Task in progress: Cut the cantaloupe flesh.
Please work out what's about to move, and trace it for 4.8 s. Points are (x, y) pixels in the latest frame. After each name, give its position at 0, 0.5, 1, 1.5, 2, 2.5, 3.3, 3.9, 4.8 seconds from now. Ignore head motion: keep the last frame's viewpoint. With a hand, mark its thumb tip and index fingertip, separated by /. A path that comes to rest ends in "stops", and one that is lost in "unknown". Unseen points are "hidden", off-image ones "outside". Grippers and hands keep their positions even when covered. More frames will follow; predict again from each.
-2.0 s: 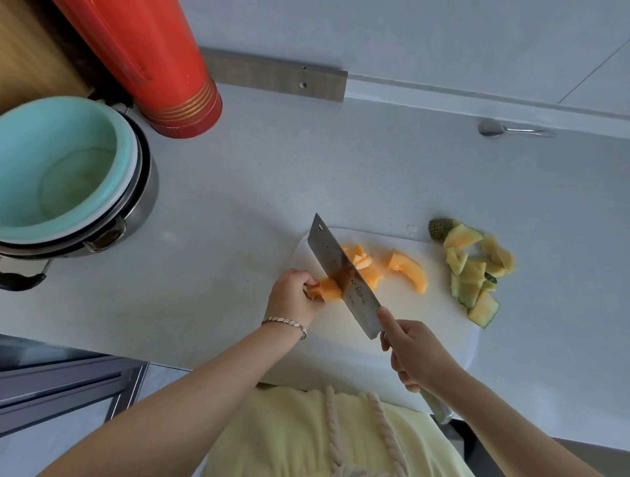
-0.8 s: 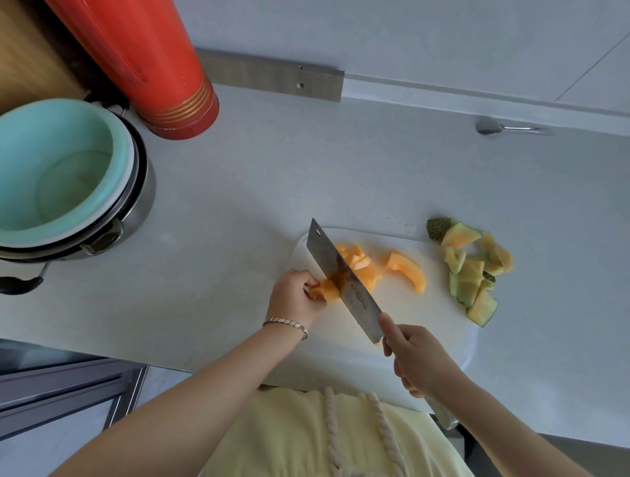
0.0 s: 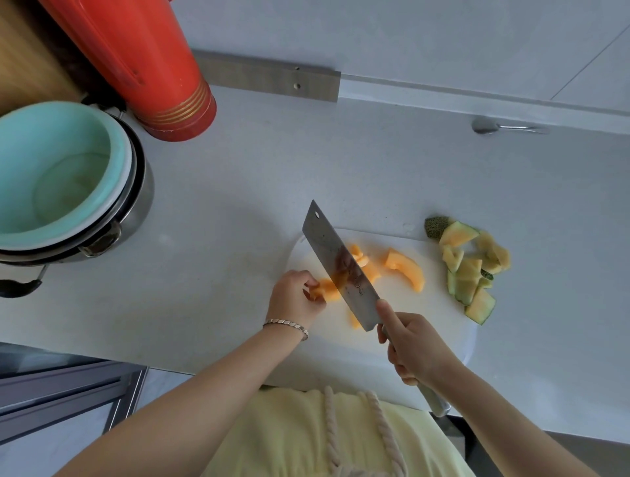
steel cleaver: (348, 275) (343, 287) (349, 262) (345, 281) (331, 273) (337, 273) (334, 272) (337, 276) (346, 271)
right hand: (374, 299)/(384, 342) (365, 313)/(376, 352) (373, 287)/(383, 327) (370, 305)/(383, 347) (354, 296)/(361, 336) (363, 299)/(374, 343) (356, 295)/(360, 335) (361, 300)/(371, 341) (371, 297)/(375, 338)

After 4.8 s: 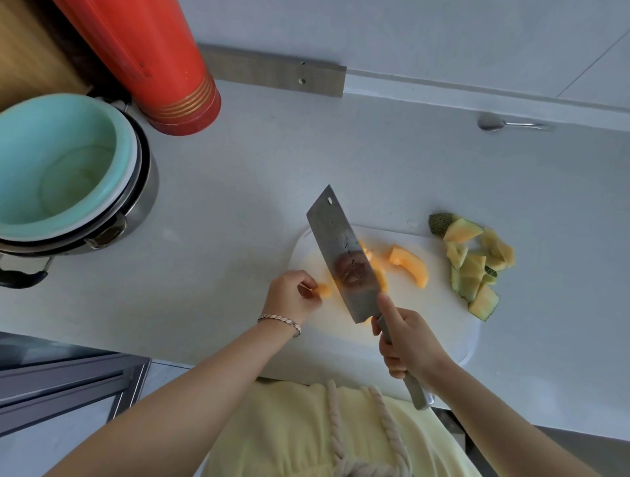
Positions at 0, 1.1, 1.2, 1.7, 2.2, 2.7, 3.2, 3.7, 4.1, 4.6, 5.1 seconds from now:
steel cleaver: (350, 266) (339, 262) (342, 261) (332, 276) (328, 267) (367, 265) (347, 289) (360, 300) (359, 303) (349, 314) (390, 303)
pile of diced cantaloupe: (372, 263) (372, 263) (372, 263) (372, 263) (372, 263) (372, 263) (367, 259) (368, 262) (361, 254) (369, 259) (349, 258)
left hand: (315, 295)/(313, 292) (310, 295)/(312, 290) (310, 296)/(312, 292) (306, 294)/(311, 289) (314, 288)/(314, 288) (355, 263)/(352, 236) (369, 290)/(378, 253) (366, 290)/(372, 241) (366, 264)/(354, 224) (388, 282)/(409, 249) (284, 220)/(293, 212)
right hand: (375, 291)/(379, 332) (361, 287)/(367, 324) (365, 288)/(373, 327) (357, 301)/(370, 341) (350, 292)/(357, 329) (394, 291)/(424, 321) (368, 311)/(388, 301) (382, 321)/(404, 309) (399, 327)/(420, 318) (397, 333)/(430, 331) (430, 322)/(459, 320)

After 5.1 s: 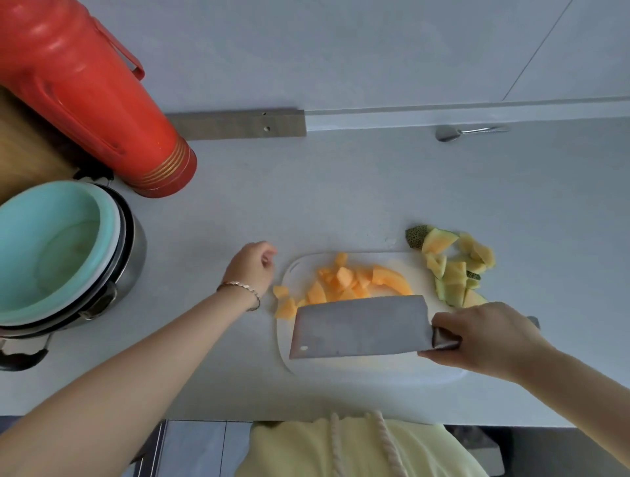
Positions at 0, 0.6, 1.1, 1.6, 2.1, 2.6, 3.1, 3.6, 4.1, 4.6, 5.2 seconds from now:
steel cleaver: (374, 326) (395, 267) (423, 242) (445, 254) (355, 326) (350, 334) (352, 307) (330, 311) (320, 312) (326, 307) (317, 302)
curved peeled cantaloupe wedge: (393, 279) (393, 279) (398, 283) (372, 286) (271, 326) (257, 323) (288, 333) (300, 331) stops
pile of diced cantaloupe: (333, 285) (338, 291) (330, 284) (330, 284) (341, 290) (336, 291) (346, 280) (335, 290) stops
left hand: (264, 260)/(273, 250) (294, 302)/(300, 290) (381, 279)/(390, 256) (369, 292)/(361, 274) (262, 321)/(251, 322) (246, 319)/(239, 320) (277, 330)/(276, 328) (296, 345)/(288, 324) (295, 343)/(289, 326) stops
right hand: (414, 338)/(442, 331) (420, 306)/(448, 329) (448, 292)/(470, 324) (465, 297)/(478, 330) (394, 334)/(419, 365) (390, 338)/(417, 367) (383, 314)/(405, 348) (359, 329)/(381, 366) (344, 331)/(370, 360) (355, 328)/(376, 364) (343, 321)/(360, 358)

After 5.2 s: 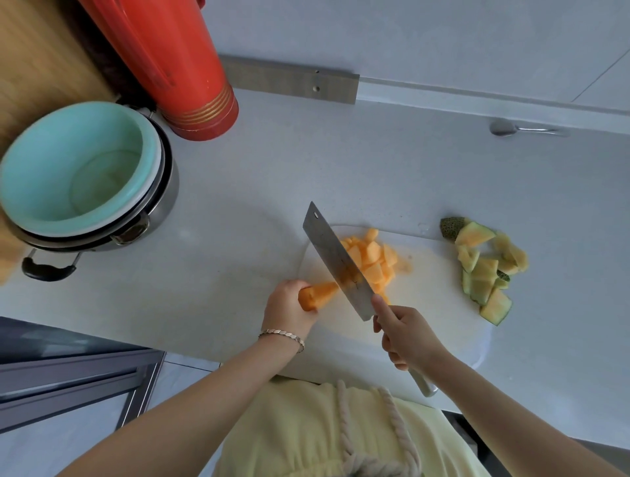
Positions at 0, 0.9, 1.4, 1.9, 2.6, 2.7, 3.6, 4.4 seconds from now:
steel cleaver: (345, 270) (337, 275) (344, 271) (353, 268) (333, 273) (332, 275) (357, 260) (548, 233)
curved peeled cantaloupe wedge: (317, 295) (303, 291) (308, 294) (309, 294) (309, 293) (309, 293) (307, 297) hidden
left hand: (313, 303)/(310, 286) (314, 302)/(293, 276) (298, 295)/(289, 286) (296, 298)/(292, 289) (297, 297)/(295, 293) (299, 296)/(297, 292) (299, 273)/(294, 267) (464, 253)/(476, 263)
right hand: (369, 294)/(380, 332) (357, 298)/(374, 329) (367, 296)/(382, 329) (375, 293)/(388, 330) (357, 301)/(373, 337) (357, 301)/(373, 338) (382, 290)/(395, 329) (560, 267)/(548, 310)

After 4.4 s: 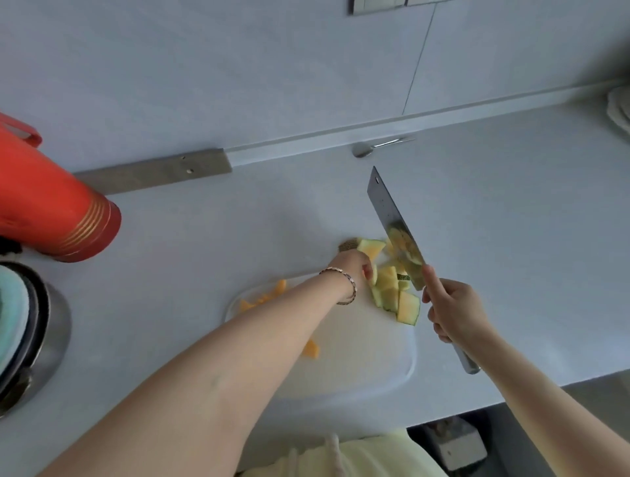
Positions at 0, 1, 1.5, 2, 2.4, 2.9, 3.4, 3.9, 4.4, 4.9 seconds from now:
steel cleaver: (402, 238) (261, 324) (248, 343) (246, 349) (254, 331) (249, 341) (251, 329) (245, 342) (251, 326) (241, 339)
curved peeled cantaloupe wedge: hidden (234, 373) (239, 368) (237, 371) (238, 366) (240, 365) (241, 363) stops
left hand: (357, 274)/(370, 279) (238, 387)/(221, 370) (240, 380)/(230, 364) (239, 383)/(232, 370) (240, 377)/(233, 361) (240, 375)/(238, 357) (241, 373)/(237, 355) (241, 370)/(243, 357) (242, 371)/(237, 352) (245, 367)/(240, 352)
right hand: (421, 264)/(428, 303) (290, 341)/(316, 373) (275, 355)/(300, 390) (272, 359)/(296, 391) (279, 348)/(299, 381) (274, 353)/(298, 385) (277, 342)/(296, 376) (270, 355)/(296, 384) (278, 341)/(298, 376) (267, 355)/(291, 388)

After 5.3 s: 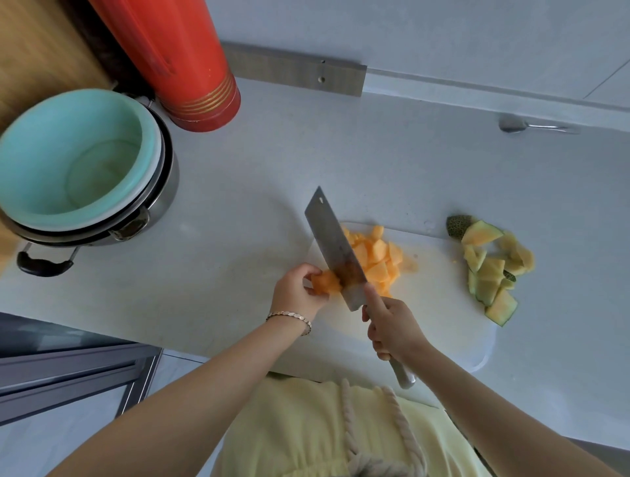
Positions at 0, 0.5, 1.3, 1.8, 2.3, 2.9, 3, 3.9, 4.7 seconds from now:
steel cleaver: (342, 259) (348, 266) (353, 258) (353, 269) (345, 261) (343, 265) (343, 269) (350, 260) (351, 264)
right hand: (362, 281)/(370, 319) (372, 291)/(380, 333) (372, 282)/(376, 320) (378, 294)/(385, 335) (365, 286)/(367, 325) (364, 290)/(373, 331) (365, 295)/(374, 336) (371, 285)/(375, 329) (370, 288)/(374, 332)

